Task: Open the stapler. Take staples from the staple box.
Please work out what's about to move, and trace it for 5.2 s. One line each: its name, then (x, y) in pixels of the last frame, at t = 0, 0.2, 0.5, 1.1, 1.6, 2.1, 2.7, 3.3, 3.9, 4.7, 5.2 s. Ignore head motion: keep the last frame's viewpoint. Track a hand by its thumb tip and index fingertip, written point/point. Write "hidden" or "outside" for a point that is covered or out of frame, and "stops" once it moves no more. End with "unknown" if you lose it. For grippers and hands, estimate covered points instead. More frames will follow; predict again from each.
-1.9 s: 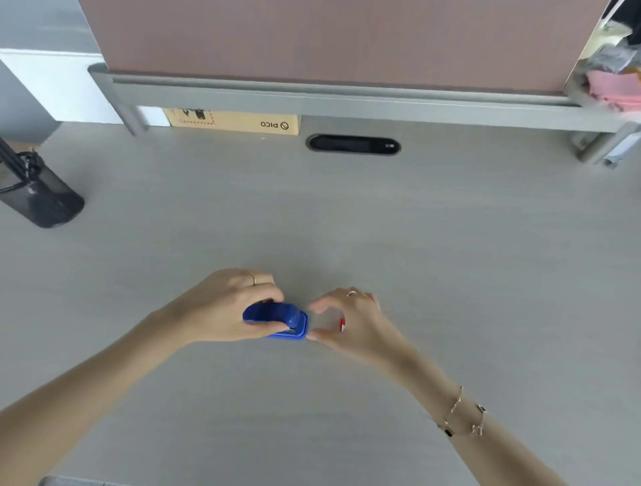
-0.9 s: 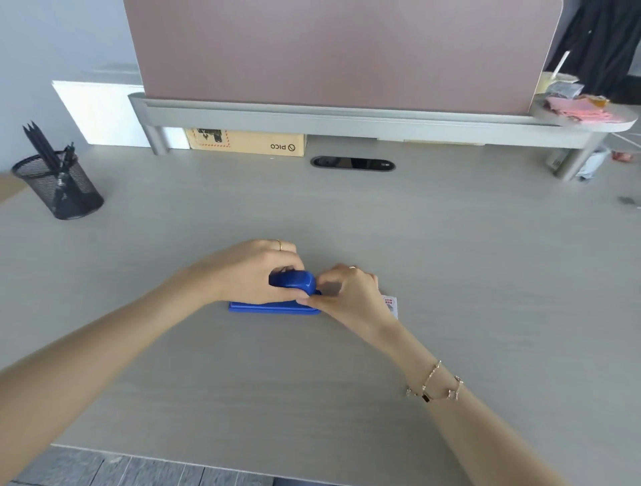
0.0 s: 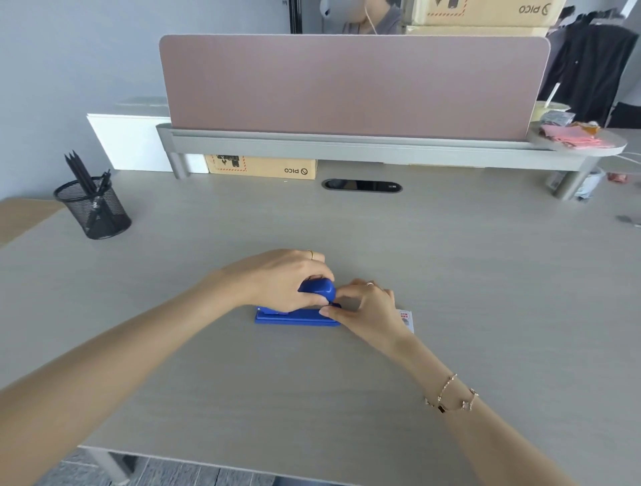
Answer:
blue stapler: (299, 306) (294, 308) (281, 310) (256, 317) (241, 319) (250, 325) (251, 332) stops
red and white staple box: (405, 321) (405, 321) (405, 321) (405, 321) (405, 321) (396, 322) (387, 324) (392, 325) stops
left hand: (327, 295)/(329, 287) (319, 285)/(319, 277) (296, 273)/(297, 265) (229, 270)/(226, 254) (209, 311)/(208, 301) (263, 301)/(272, 263) (358, 328)/(361, 293) (376, 331)/(378, 308) (362, 329)/(364, 307) (365, 325)/(367, 303) (367, 323)/(367, 308)
right hand: (322, 303)/(319, 300) (322, 302)/(318, 298) (321, 303)/(319, 298) (320, 306)/(320, 303) (318, 308)/(317, 306) (320, 310)/(319, 301) (395, 332)/(398, 305) (401, 332)/(399, 307) (409, 332)/(406, 309) (411, 337)/(410, 320) (411, 336)/(408, 316)

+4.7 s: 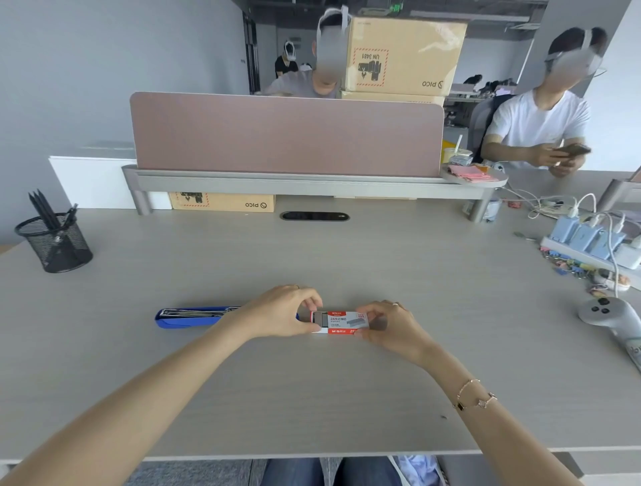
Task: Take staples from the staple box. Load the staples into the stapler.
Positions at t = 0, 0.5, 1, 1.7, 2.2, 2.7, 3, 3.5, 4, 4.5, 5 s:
red and white staple box: (340, 322) (343, 322) (344, 323) (341, 325) (327, 330) stops
silver strip of staples: hidden hidden hidden (319, 307) (332, 314) (340, 315) (333, 315) (315, 306) (278, 303) stops
left hand: (318, 326)/(319, 309) (319, 325)/(320, 313) (321, 329)/(316, 311) (320, 295)/(314, 304) (331, 300)/(325, 310) (334, 310)/(324, 305) (328, 318)/(325, 311) (315, 308)/(310, 300) (283, 310)/(277, 304) (275, 314)/(270, 308) (277, 316)/(273, 307)
right hand: (356, 333)/(353, 318) (357, 333)/(354, 316) (357, 331)/(355, 314) (351, 329)/(358, 306) (331, 323)/(337, 313) (339, 317)/(340, 313) (340, 317)/(339, 312) (327, 307)/(323, 301) (290, 302)/(290, 297) (283, 306)/(284, 302) (284, 307)/(285, 307)

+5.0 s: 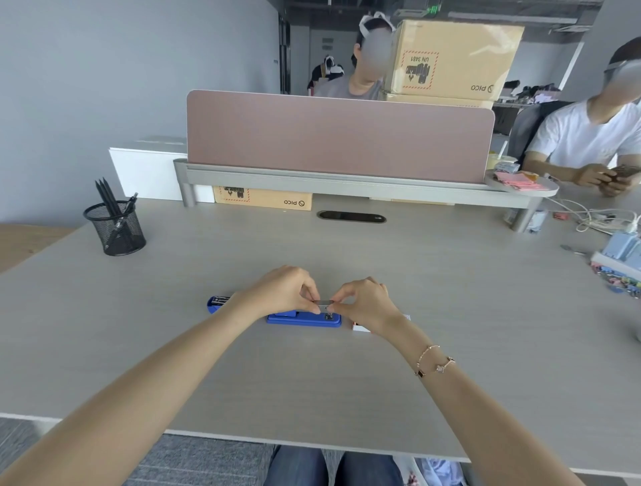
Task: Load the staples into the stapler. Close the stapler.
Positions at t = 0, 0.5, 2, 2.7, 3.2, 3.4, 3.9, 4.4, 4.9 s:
blue stapler: (285, 317) (285, 317) (281, 315) (303, 311) (306, 313) stops
left hand: (321, 311)/(318, 302) (317, 312)/(318, 304) (245, 287)/(251, 273) (306, 296)/(318, 277) (315, 307)/(324, 292) (304, 311)/(309, 296) (296, 310)/(305, 300) stops
right hand: (329, 303)/(330, 303) (327, 310)/(332, 303) (330, 323)/(331, 315) (331, 321)/(332, 313) (332, 322)/(335, 317) (330, 314)/(335, 308) (326, 297)/(325, 290) (328, 303)/(328, 295) (328, 302)/(328, 295)

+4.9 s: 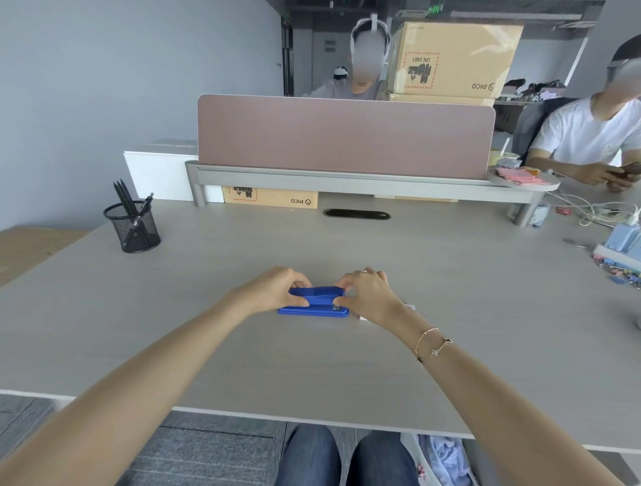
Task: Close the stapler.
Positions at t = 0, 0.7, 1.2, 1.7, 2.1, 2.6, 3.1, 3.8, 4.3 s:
blue stapler: (314, 302) (313, 300) (314, 300) (315, 298) (325, 272) (330, 247) (333, 228) (336, 213) (335, 213)
left hand: (306, 304)/(312, 296) (299, 305)/(300, 297) (299, 305)/(303, 297) (301, 302)/(306, 295) (311, 277)/(317, 270) (319, 250)/(322, 247) (323, 230)/(325, 227) (328, 216)/(327, 214) (328, 217)/(327, 215)
right hand: (336, 293)/(335, 287) (340, 313)/(342, 299) (336, 319)/(342, 317) (339, 312)/(353, 311) (347, 281)/(348, 278) (350, 255)/(350, 251) (350, 237)/(352, 234) (351, 222)/(355, 221) (351, 223)/(353, 221)

